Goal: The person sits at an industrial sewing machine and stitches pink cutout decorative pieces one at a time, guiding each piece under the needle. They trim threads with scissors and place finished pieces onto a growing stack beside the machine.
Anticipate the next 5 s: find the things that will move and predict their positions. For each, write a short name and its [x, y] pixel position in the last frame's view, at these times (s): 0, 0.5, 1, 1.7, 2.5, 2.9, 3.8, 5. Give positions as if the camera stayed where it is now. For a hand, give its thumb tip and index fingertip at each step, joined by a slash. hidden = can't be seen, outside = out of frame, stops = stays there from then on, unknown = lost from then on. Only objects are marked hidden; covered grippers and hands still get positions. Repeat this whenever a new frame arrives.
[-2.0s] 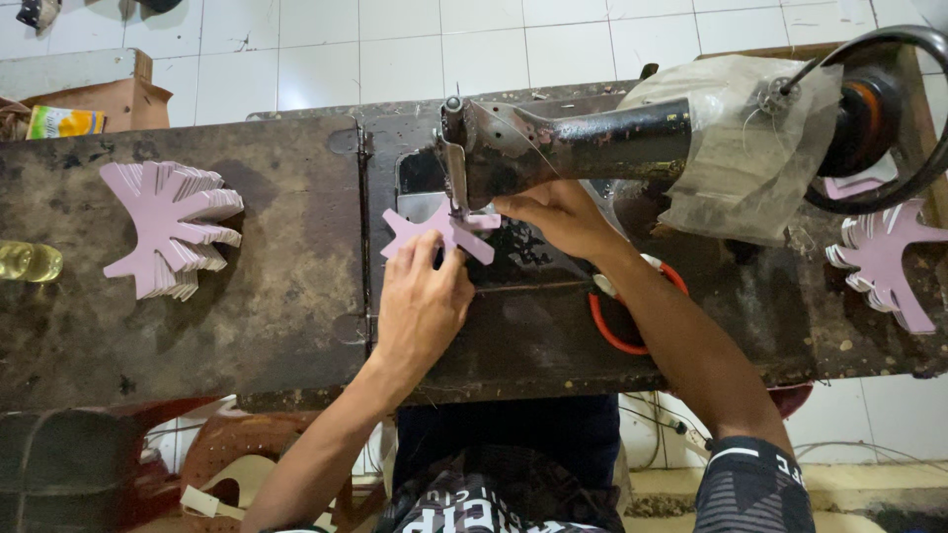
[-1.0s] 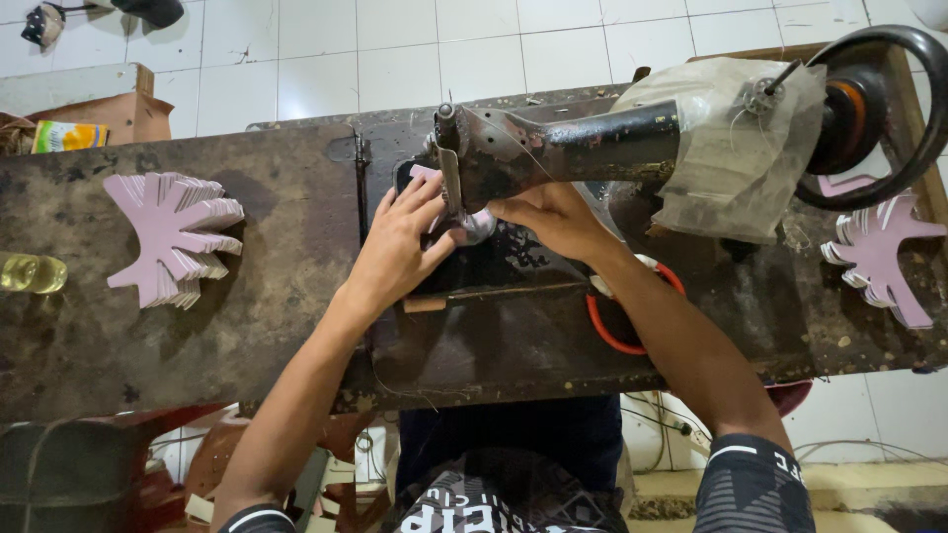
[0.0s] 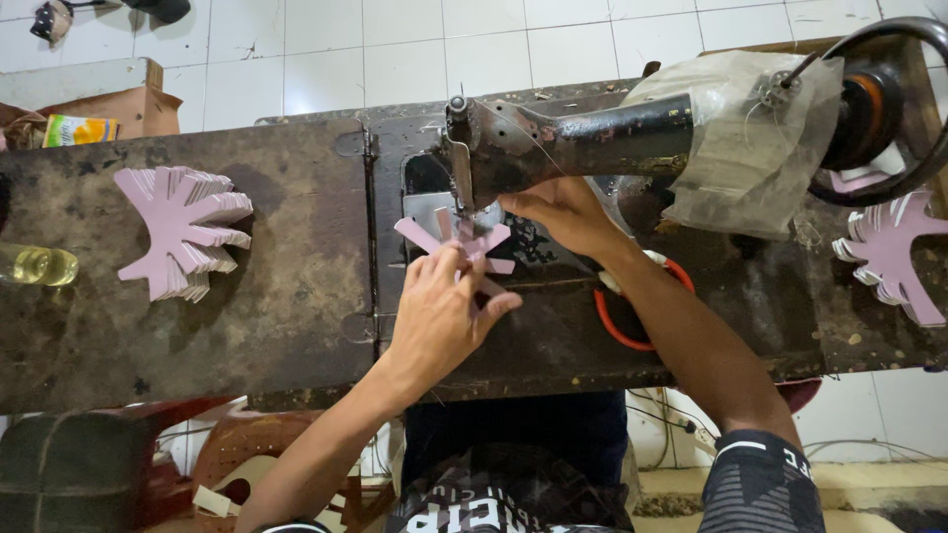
pink branched cutout piece: [459, 258] [466, 249] [459, 233] [442, 199] [437, 176] [418, 221] [463, 251] [449, 213]
left hand: [513, 305]/[479, 269] [494, 297]/[499, 263] [511, 288]/[491, 254] [430, 225]/[437, 202] [457, 228]/[454, 199] [472, 276]/[438, 232] [492, 294]/[496, 259] [442, 287]/[436, 229]
right hand: [506, 205]/[506, 210] [505, 204]/[544, 224] [505, 204]/[518, 220] [504, 204]/[514, 217] [506, 203]/[514, 217] [505, 203]/[524, 223] [504, 203]/[518, 221] [504, 203]/[538, 229]

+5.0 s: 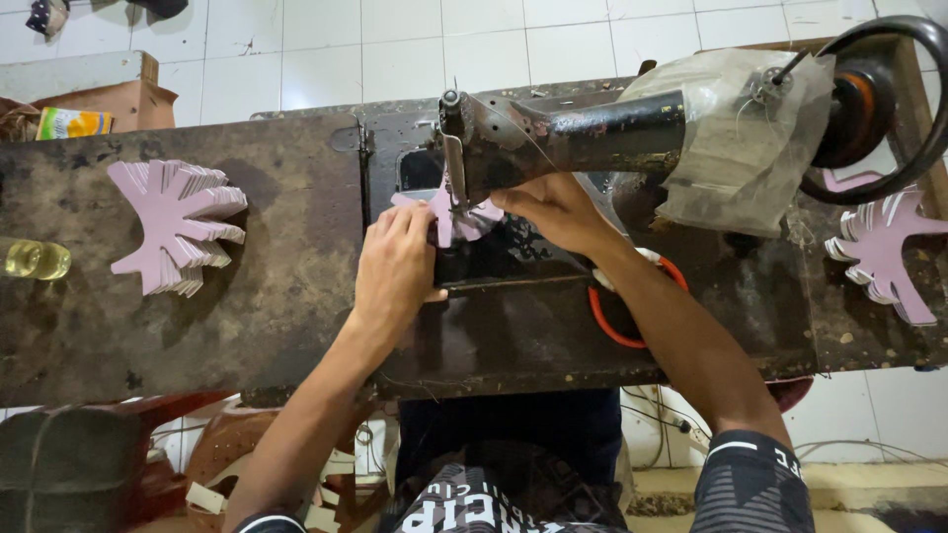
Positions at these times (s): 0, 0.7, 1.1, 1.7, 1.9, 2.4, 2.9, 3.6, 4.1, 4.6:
pink branched cutout piece: [443, 209] [439, 195] [431, 182] [459, 246] [462, 246] [464, 234] [459, 223] [450, 206] [441, 203] [424, 178]
left hand: [436, 283]/[430, 225] [460, 228]/[447, 197] [451, 229]/[442, 193] [496, 289]/[470, 245] [467, 280]/[471, 246] [458, 274]/[474, 240] [444, 262]/[460, 234] [472, 233]/[450, 192] [462, 231]/[459, 190] [456, 239]/[438, 197]
right hand: [498, 199]/[532, 225] [494, 200]/[501, 214] [498, 200]/[504, 218] [498, 199]/[528, 224] [501, 200]/[512, 221] [499, 200]/[504, 215] [498, 200]/[521, 227] [492, 200]/[526, 224] [494, 201]/[524, 223] [501, 203]/[507, 218]

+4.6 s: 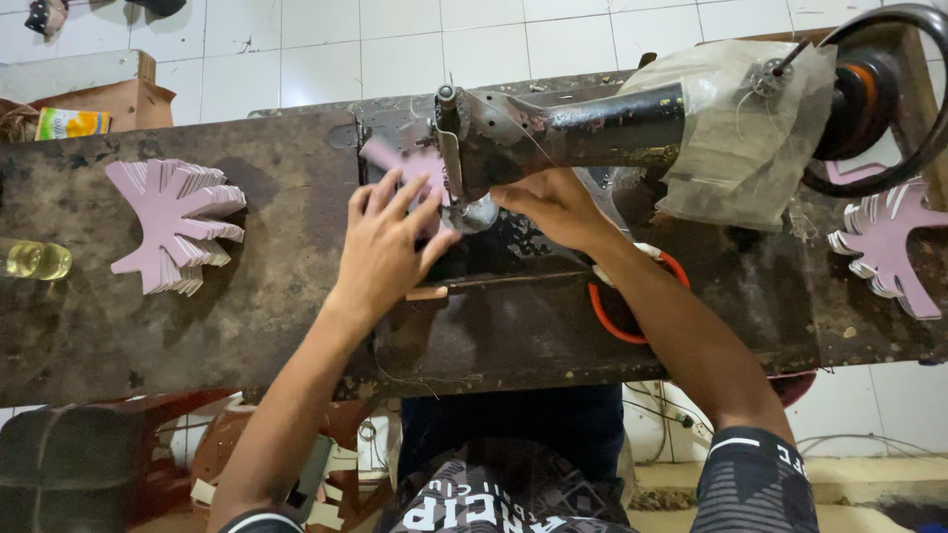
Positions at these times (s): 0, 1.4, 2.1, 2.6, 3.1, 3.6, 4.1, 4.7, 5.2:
pink branched cutout piece: [422, 175] [447, 222] [442, 191] [442, 188] [437, 202] [430, 166] [410, 234] [437, 242] [417, 211]
left hand: [455, 235]/[436, 194] [465, 269]/[464, 227] [423, 200]/[420, 189] [468, 238]/[447, 193] [453, 231]/[450, 198] [450, 222]/[445, 186] [478, 285]/[435, 232] [469, 271]/[456, 235] [436, 252]/[440, 218]
right hand: [500, 199]/[506, 213] [495, 194]/[506, 212] [496, 194]/[537, 216] [495, 193]/[501, 211] [495, 195]/[497, 207] [500, 197]/[504, 211] [497, 196]/[501, 196] [496, 195]/[513, 216] [498, 195]/[505, 215]

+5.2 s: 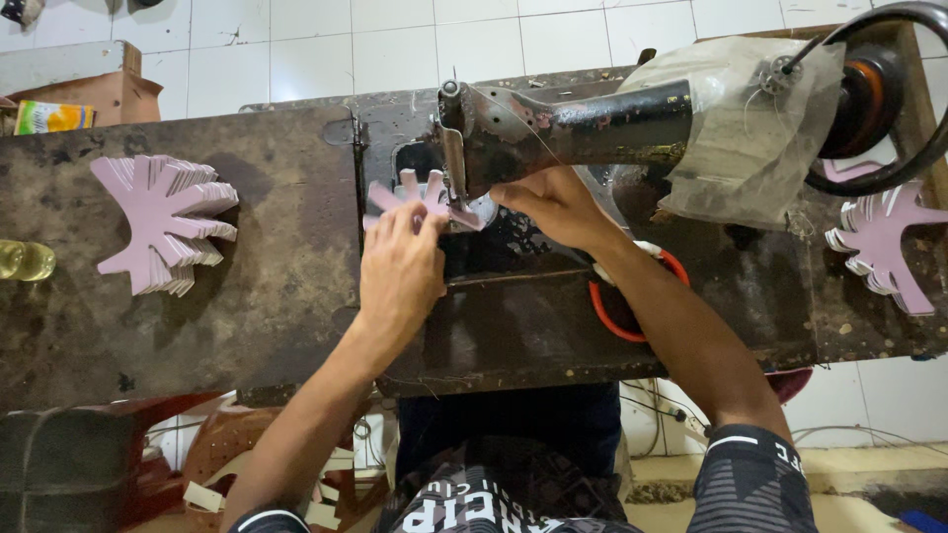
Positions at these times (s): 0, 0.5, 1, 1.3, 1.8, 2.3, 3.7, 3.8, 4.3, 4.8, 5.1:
pink branched cutout piece: [415, 209] [412, 177] [415, 161] [422, 148] [407, 150] [407, 150] [407, 150] [407, 150] [407, 150] [414, 108] [407, 97]
pink branched cutout piece: hidden hidden [142, 217] [142, 217] [119, 195] [440, 289] [464, 268] [464, 265] [465, 255] stops
orange-handled scissors: [621, 271] [621, 271] [621, 271] [621, 271] [621, 271] [621, 271] [621, 271] [621, 271] [609, 267] [550, 228] [542, 225]
left hand: [435, 251]/[440, 216] [460, 226]/[440, 190] [452, 222]/[442, 186] [429, 209]/[412, 163] [139, 195]/[83, 193] [436, 285]/[431, 241] [459, 268]/[457, 230] [459, 264]/[457, 228] [439, 231]/[422, 201] [405, 74]/[393, 71] [398, 67]/[389, 56]
right hand: [499, 193]/[505, 213] [495, 193]/[521, 218] [492, 192]/[498, 202] [516, 173]/[512, 169] [528, 160]/[533, 188] [514, 180]/[507, 167] [503, 180]/[496, 168] [515, 188]/[534, 200] [615, 305]/[623, 248] [532, 260]/[552, 216] [523, 256]/[544, 221]

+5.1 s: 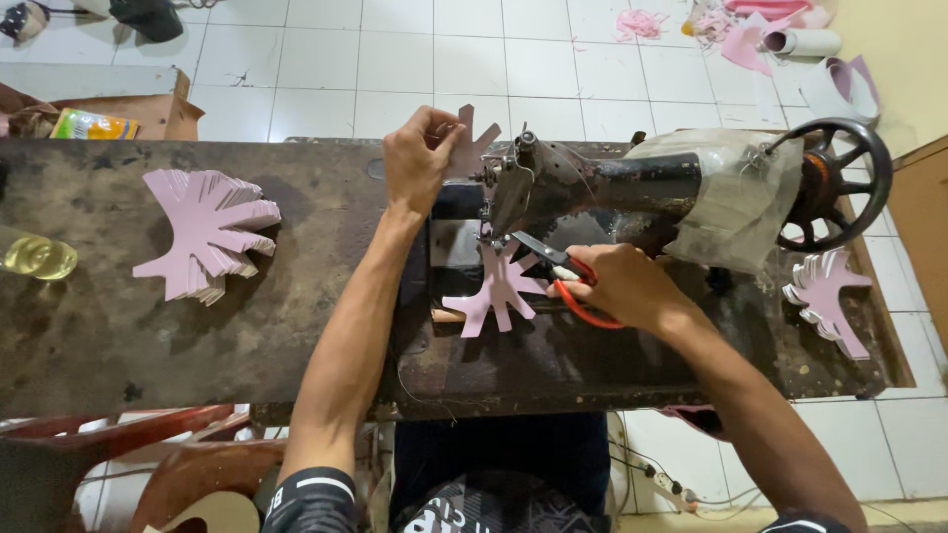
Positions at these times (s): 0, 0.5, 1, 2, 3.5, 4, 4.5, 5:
pink branched cutout piece: [462, 148] [455, 217] [924, 334] [817, 329] [819, 305] stops
pink branched cutout piece: [496, 287] [496, 287] [496, 287] [496, 287] [496, 287] [507, 269] stops
orange-handled scissors: [564, 266] [604, 289] [653, 296] stops
left hand: [462, 124]/[455, 115] [406, 245]/[395, 247] [797, 384]/[813, 348] [780, 323]/[775, 319] [481, 320]/[467, 279] [524, 288]/[513, 258] [520, 297]/[526, 271] [535, 308]/[535, 268]
right hand: [556, 289]/[572, 261] [603, 332]/[624, 288] [928, 364]/outside [835, 369]/[851, 351] [589, 285]/[592, 251] [516, 206]/[510, 186] [521, 217]/[524, 204] [533, 217]/[533, 212]

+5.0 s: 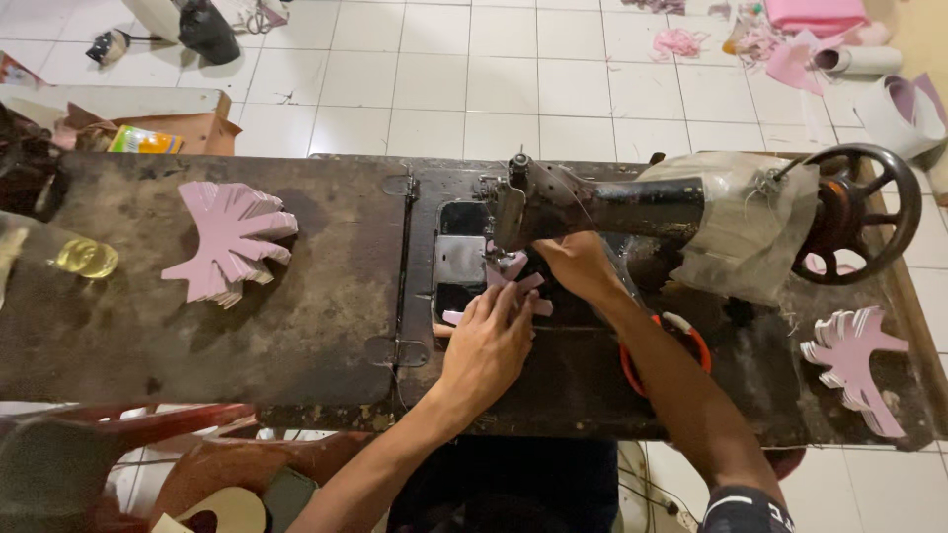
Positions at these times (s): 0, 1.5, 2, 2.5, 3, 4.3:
pink branched cutout piece: [502, 296] [490, 295] [467, 259] [479, 244] [480, 242] [493, 296]
left hand: [530, 336]/[531, 294] [529, 325]/[522, 288] [484, 313]/[480, 279] [481, 273]/[484, 236] [487, 273]/[491, 236] [508, 335]/[512, 294]
right hand: [537, 240]/[539, 235] [540, 248]/[540, 262] [539, 251]/[543, 264] [540, 250]/[530, 252] stops

